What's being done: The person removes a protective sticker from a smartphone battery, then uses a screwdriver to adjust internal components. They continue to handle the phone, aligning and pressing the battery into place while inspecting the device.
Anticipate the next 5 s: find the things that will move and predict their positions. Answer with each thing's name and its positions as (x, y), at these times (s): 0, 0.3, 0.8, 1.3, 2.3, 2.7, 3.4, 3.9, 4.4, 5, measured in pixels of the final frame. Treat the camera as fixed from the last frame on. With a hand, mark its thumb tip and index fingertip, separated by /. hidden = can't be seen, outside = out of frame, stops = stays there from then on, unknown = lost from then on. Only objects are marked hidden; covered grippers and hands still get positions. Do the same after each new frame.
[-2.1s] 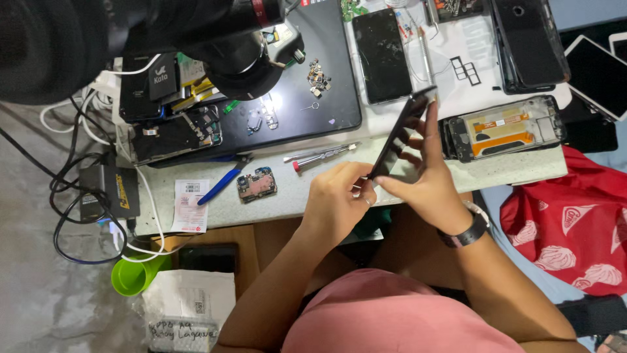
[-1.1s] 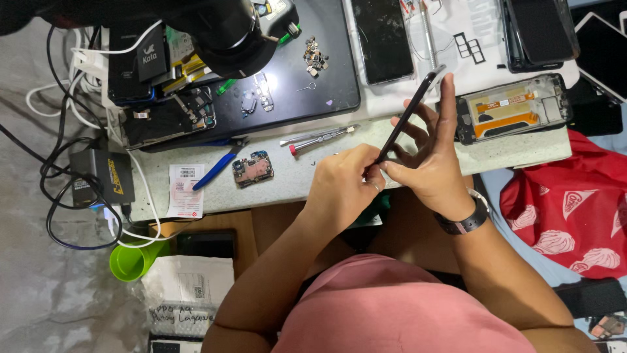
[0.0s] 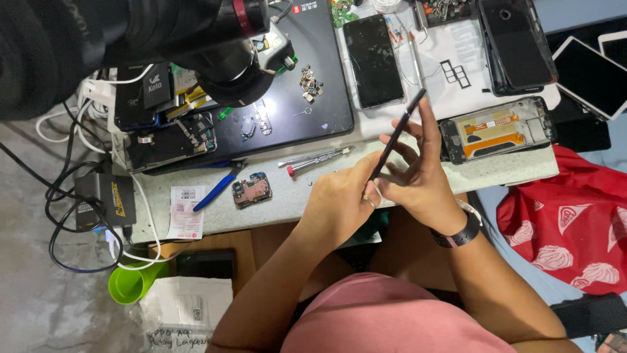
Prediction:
black smartphone with exposed white battery: (396, 135) (396, 136) (394, 140) (393, 143) (388, 150) (384, 153) (388, 159) (388, 162) (371, 170) (365, 159)
left hand: (374, 186)/(381, 153) (371, 186)/(381, 156) (370, 182)/(377, 142) (378, 178)/(382, 147) (371, 189)/(382, 160) (369, 189)/(378, 165) (368, 199)/(375, 174) (368, 201)/(372, 180) (353, 201)/(353, 189) (356, 206)/(356, 185)
right hand: (378, 188)/(426, 105) (379, 185)/(421, 106) (380, 179)/(415, 113) (381, 175)/(410, 118) (375, 179)/(391, 141) (378, 182)/(388, 150) (377, 193)/(383, 165) (379, 196)/(399, 126) (363, 205)/(380, 134) (357, 187)/(365, 148)

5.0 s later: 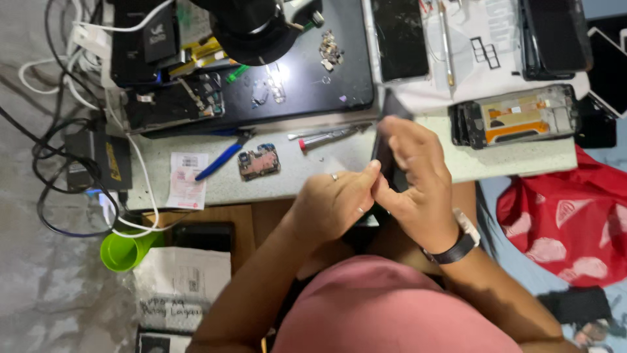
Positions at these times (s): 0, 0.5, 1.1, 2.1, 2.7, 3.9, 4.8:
black smartphone with exposed white battery: (386, 140) (384, 138) (422, 125) (418, 123) (405, 137) (389, 156) (392, 145)
left hand: (368, 189)/(372, 167) (357, 152)/(356, 124) (407, 169)/(412, 129) (396, 161)/(406, 134) (390, 179)/(393, 148) (376, 194)/(379, 162) (372, 186)/(370, 156)
right hand: (374, 169)/(389, 127) (379, 172)/(386, 120) (380, 154)/(441, 85) (381, 159)/(441, 98) (399, 172)/(431, 107) (383, 197)/(401, 123) (379, 187)/(388, 136)

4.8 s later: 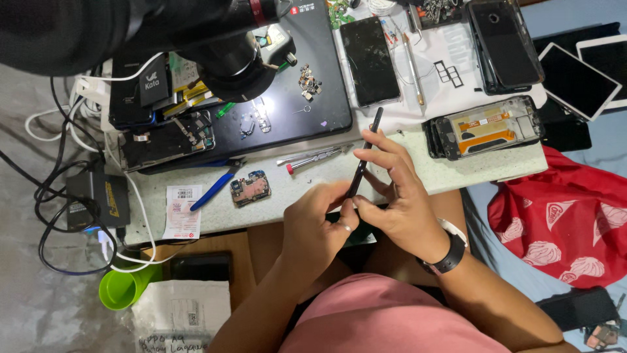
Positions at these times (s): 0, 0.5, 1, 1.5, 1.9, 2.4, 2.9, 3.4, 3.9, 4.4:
black smartphone with exposed white battery: (362, 164) (363, 165) (364, 151) (369, 154) (373, 153) (374, 155) (375, 153) (376, 154) (376, 152) (373, 142)
left hand: (351, 203)/(345, 176) (352, 204)/(356, 172) (340, 195)/(338, 178) (337, 194)/(336, 179) (340, 194)/(342, 182) (340, 193)/(345, 181) (343, 199)/(352, 177) (348, 202)/(356, 178) (349, 205)/(356, 179) (349, 186)/(342, 165)
right hand: (357, 203)/(357, 157) (355, 200)/(356, 169) (345, 195)/(344, 172) (342, 193)/(343, 176) (347, 196)/(348, 178) (349, 193)/(353, 170) (350, 194)/(356, 167) (353, 197)/(356, 174) (355, 199)/(356, 164) (358, 188)/(388, 135)

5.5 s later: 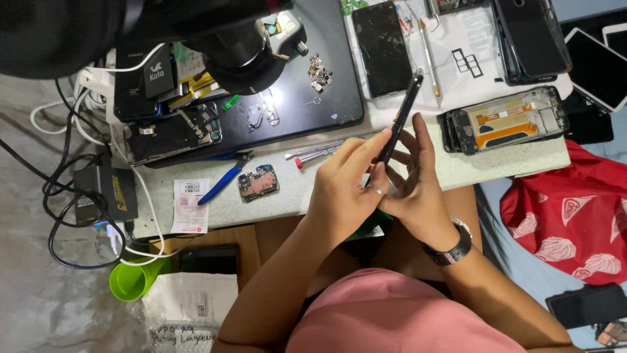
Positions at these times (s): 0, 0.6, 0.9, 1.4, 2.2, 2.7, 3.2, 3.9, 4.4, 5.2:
black smartphone with exposed white battery: (397, 129) (409, 126) (409, 131) (413, 140) (409, 145) (418, 145) (417, 147) (414, 146) (400, 147) (397, 136)
left hand: (380, 167)/(385, 129) (389, 200)/(394, 160) (383, 204)/(392, 178) (384, 209)/(393, 191) (392, 217)/(396, 200) (391, 214)/(400, 196) (393, 218)/(400, 200) (393, 212)/(401, 196) (398, 181)/(396, 150) (380, 146)/(369, 97)
right hand: (372, 189)/(419, 117) (434, 170)/(396, 131) (443, 189)/(400, 143) (456, 199)/(405, 150) (458, 143)/(398, 138) (466, 154)/(395, 140) (464, 153)/(401, 142) (458, 149)/(399, 143) (434, 157)/(399, 143) (382, 173)/(409, 125)

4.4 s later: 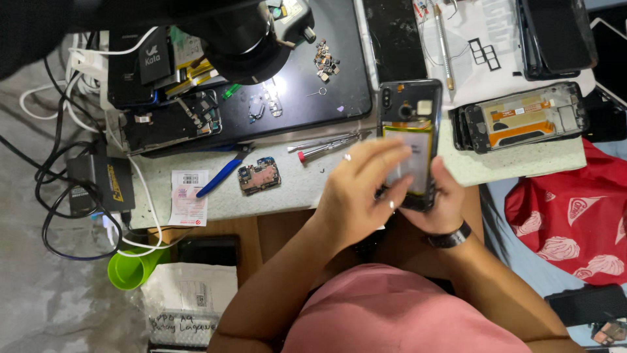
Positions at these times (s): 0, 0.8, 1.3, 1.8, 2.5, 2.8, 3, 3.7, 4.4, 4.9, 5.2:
black smartphone with exposed white battery: (409, 145) (406, 134) (408, 136) (407, 133) (402, 135) (401, 135) (405, 136) (403, 145) (424, 132) (416, 135) (415, 137)
left hand: (407, 182)/(406, 150) (388, 145)/(379, 93) (383, 146)/(378, 112) (380, 144)/(376, 109) (372, 146)/(374, 117) (373, 146)/(374, 118) (375, 151)/(380, 118) (358, 150)/(364, 136) (362, 166)/(377, 147) (364, 157)/(378, 139) (364, 158)/(381, 132)
right hand: (443, 156)/(406, 140) (389, 172)/(419, 123) (388, 180)/(434, 112) (390, 178)/(430, 117) (387, 182)/(422, 119) (389, 186)/(420, 104) (377, 170)/(419, 103) (394, 167)/(396, 132) (419, 153)/(384, 147) (408, 161)/(393, 137) (403, 162)/(397, 133)

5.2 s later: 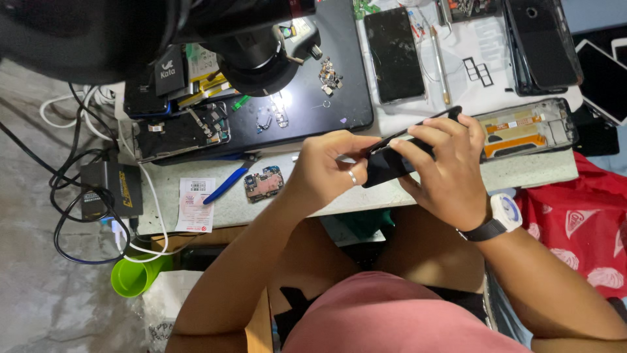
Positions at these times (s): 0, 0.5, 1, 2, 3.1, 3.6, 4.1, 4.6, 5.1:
black smartphone with exposed white battery: (412, 148) (411, 149) (411, 148) (423, 147) (401, 174) (401, 170) (405, 166) (405, 163) (401, 162)
left hand: (363, 167)/(380, 142) (363, 167)/(378, 137) (359, 176)/(378, 134) (354, 148)/(362, 142) (408, 226)/(402, 201) (404, 220)/(398, 203) (418, 218)/(395, 201) (419, 215)/(410, 184) (411, 220)/(403, 191)
right hand: (400, 173)/(395, 144) (398, 173)/(397, 140) (399, 170)/(401, 139) (456, 151)/(418, 114) (439, 151)/(383, 156) (443, 148)/(381, 155) (441, 142)/(384, 146) stops

